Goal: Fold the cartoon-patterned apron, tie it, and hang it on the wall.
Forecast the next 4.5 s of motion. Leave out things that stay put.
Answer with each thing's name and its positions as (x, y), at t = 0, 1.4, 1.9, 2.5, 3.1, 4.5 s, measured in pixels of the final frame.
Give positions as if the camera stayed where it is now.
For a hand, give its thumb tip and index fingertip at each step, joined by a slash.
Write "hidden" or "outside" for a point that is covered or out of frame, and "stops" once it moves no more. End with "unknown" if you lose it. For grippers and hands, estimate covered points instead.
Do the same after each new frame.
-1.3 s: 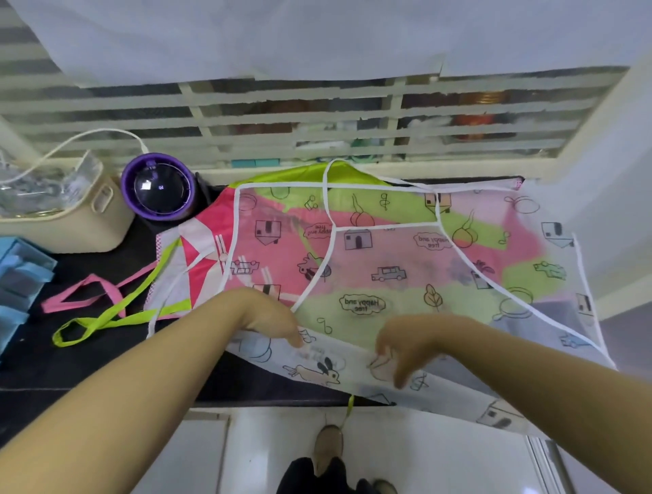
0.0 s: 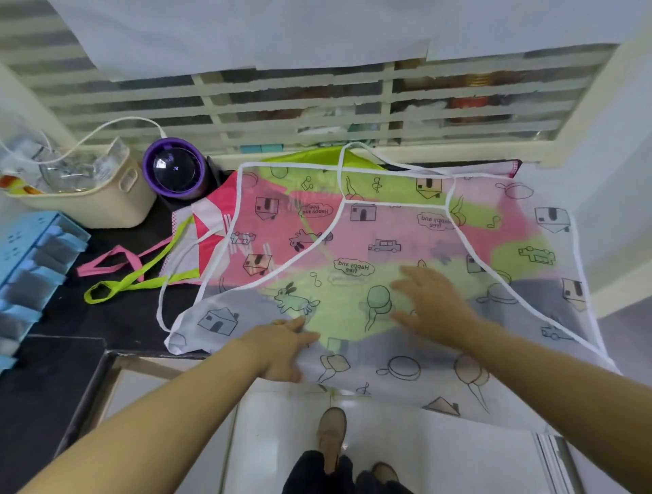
white cartoon-patterned apron: (397, 290) (355, 287) (340, 286) (334, 286) (336, 297) (351, 322)
left hand: (301, 374)/(319, 329) (152, 318)/(166, 323) (133, 304)/(142, 297) (144, 323)/(161, 334) (147, 349)/(132, 328) (244, 378)/(279, 382)
right hand: (390, 309)/(389, 281) (339, 403)/(342, 334) (349, 377)/(341, 330) (358, 374)/(343, 330) (371, 412)/(364, 363) (488, 459)/(506, 422)

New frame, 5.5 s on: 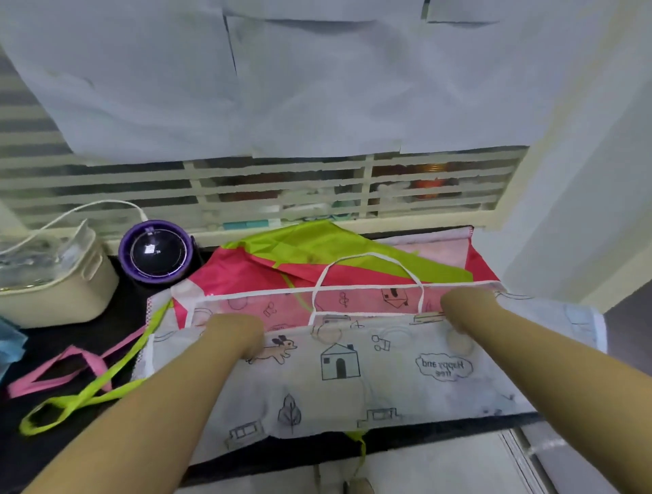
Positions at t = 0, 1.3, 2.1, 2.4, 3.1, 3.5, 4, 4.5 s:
white cartoon-patterned apron: (372, 365) (374, 333) (360, 338) (362, 335) (361, 334) (360, 338) (359, 341) (354, 330)
left hand: (246, 339)/(251, 337) (374, 317)/(372, 299) (318, 295)/(311, 287) (320, 287)/(317, 292) (316, 282)/(314, 284) (312, 294)/(311, 284) (331, 328)/(321, 306) (195, 361)/(183, 343)
right hand: (464, 310)/(456, 306) (396, 265)/(397, 263) (346, 295)/(345, 287) (343, 304)/(348, 302) (368, 285)/(375, 283) (372, 289)/(366, 283) (373, 300)/(366, 295) (329, 343)/(325, 334)

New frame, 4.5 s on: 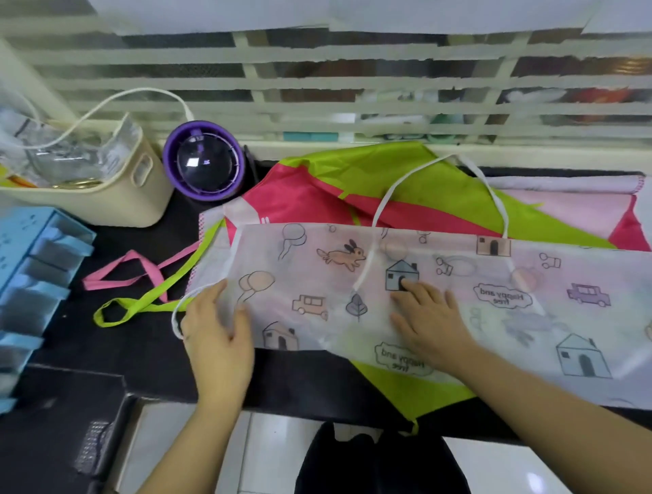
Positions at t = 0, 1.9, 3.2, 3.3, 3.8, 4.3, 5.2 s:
white cartoon-patterned apron: (433, 304) (431, 303) (409, 303) (410, 303) (416, 303) (416, 304) (427, 317)
left hand: (240, 303)/(229, 280) (252, 302)/(251, 308) (210, 287)/(209, 285) (221, 280)/(240, 291) (280, 297)/(280, 289) (280, 270)/(286, 279) (351, 349)/(346, 302)
right hand: (396, 311)/(390, 290) (377, 319)/(387, 284) (368, 322)/(377, 286) (368, 323)/(377, 287) (366, 322)/(376, 286) (365, 328)/(373, 290) (454, 353)/(464, 308)

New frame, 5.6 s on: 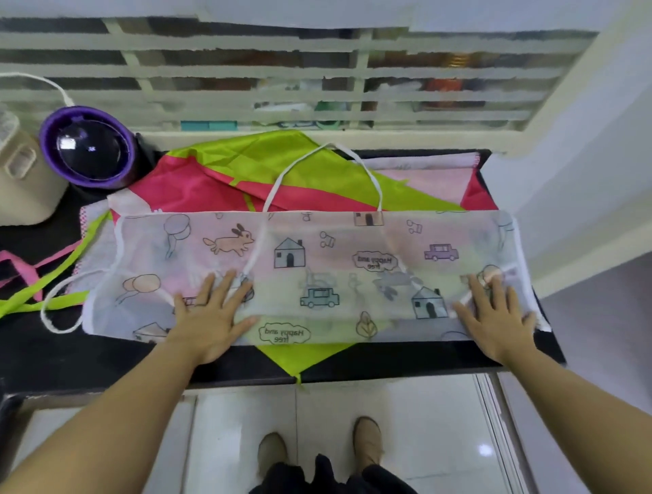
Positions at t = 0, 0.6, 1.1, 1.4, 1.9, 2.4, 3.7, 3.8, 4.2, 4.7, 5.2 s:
white cartoon-patterned apron: (321, 277) (328, 274) (314, 255) (305, 260) (311, 260) (311, 253) (326, 251) (323, 252) (321, 256) (309, 258) (289, 259)
left hand: (258, 315)/(248, 277) (176, 344)/(202, 297) (88, 298)/(126, 279) (84, 265)/(78, 277) (111, 249)/(117, 254) (256, 268)/(264, 243) (284, 269)/(288, 244) (283, 270)/(287, 245) (236, 294)/(256, 263) (191, 267)/(180, 277) (147, 261)/(141, 268)
right hand: (455, 303)/(471, 275) (366, 320)/(334, 283) (367, 285)/(355, 292) (371, 268)/(367, 269) (345, 238)/(354, 245) (335, 224)/(349, 234) (371, 216)/(366, 209) (319, 277)/(307, 253) (336, 284)/(310, 260) (340, 261)/(351, 259) (281, 261)/(299, 252)

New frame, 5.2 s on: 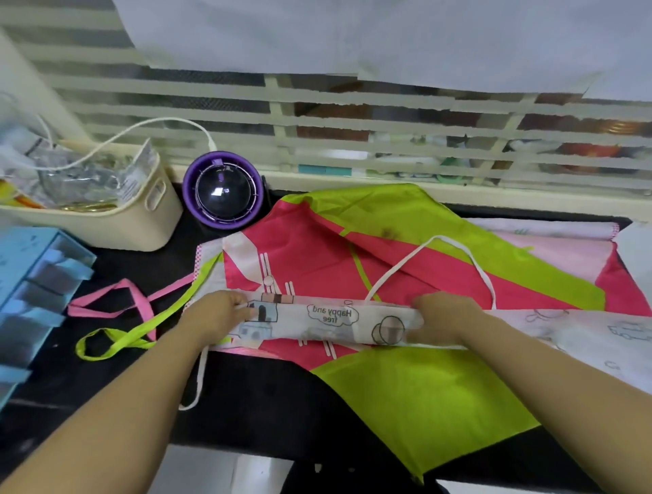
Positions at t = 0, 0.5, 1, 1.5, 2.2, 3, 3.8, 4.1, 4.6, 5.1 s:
white cartoon-patterned apron: (407, 326) (405, 322) (432, 325) (445, 326) (446, 333) (437, 329) (456, 331) (446, 331) (436, 329) (504, 296)
left hand: (257, 306)/(250, 313) (236, 293)/(230, 295) (385, 323)/(386, 292) (394, 318)/(371, 288) (399, 317)/(371, 289) (398, 323)/(402, 285) (453, 321)/(423, 293) (454, 322)/(423, 296) (480, 355)/(444, 301) (456, 302)/(463, 320)
right hand: (398, 327)/(415, 318) (380, 295)/(391, 309) (388, 310)/(386, 295) (504, 339)/(504, 316) (588, 346)/(606, 349) outside outside outside outside outside

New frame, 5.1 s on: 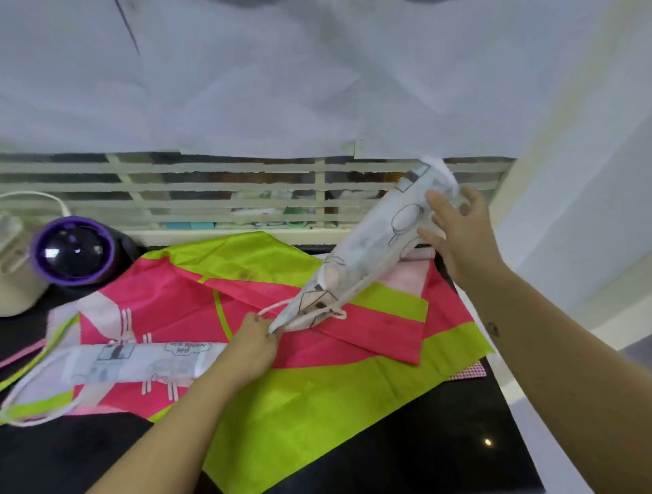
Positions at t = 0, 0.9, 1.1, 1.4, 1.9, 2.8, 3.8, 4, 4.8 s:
white cartoon-patterned apron: (290, 316) (30, 205) outside hidden outside (19, 92) (128, 165) (142, 166) (128, 177)
left hand: (278, 328)/(277, 343) outside/(53, 11) unknown
right hand: (427, 191)/(453, 181) outside/(50, 4) unknown

